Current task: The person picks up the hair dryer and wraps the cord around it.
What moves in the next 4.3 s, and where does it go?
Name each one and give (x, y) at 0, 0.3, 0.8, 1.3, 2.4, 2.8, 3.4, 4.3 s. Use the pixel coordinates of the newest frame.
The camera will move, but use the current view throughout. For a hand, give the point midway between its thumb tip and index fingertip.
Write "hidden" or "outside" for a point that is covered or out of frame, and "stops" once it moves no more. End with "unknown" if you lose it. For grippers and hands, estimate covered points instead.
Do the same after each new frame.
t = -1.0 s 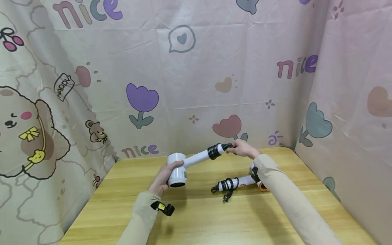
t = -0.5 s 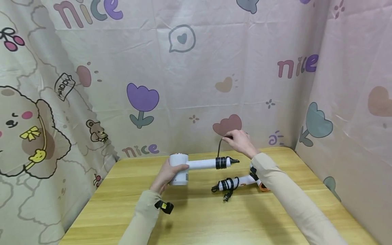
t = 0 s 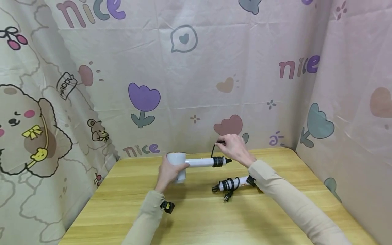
white hair dryer with black cord: (195, 163) (192, 157) (187, 148) (187, 147) (197, 173) (187, 178) (177, 181) (176, 184)
left hand: (175, 160) (171, 157) (164, 153) (168, 154) (179, 167) (169, 172) (159, 173) (162, 173)
right hand: (212, 144) (210, 147) (208, 147) (214, 154) (209, 163) (199, 171) (192, 179) (190, 184)

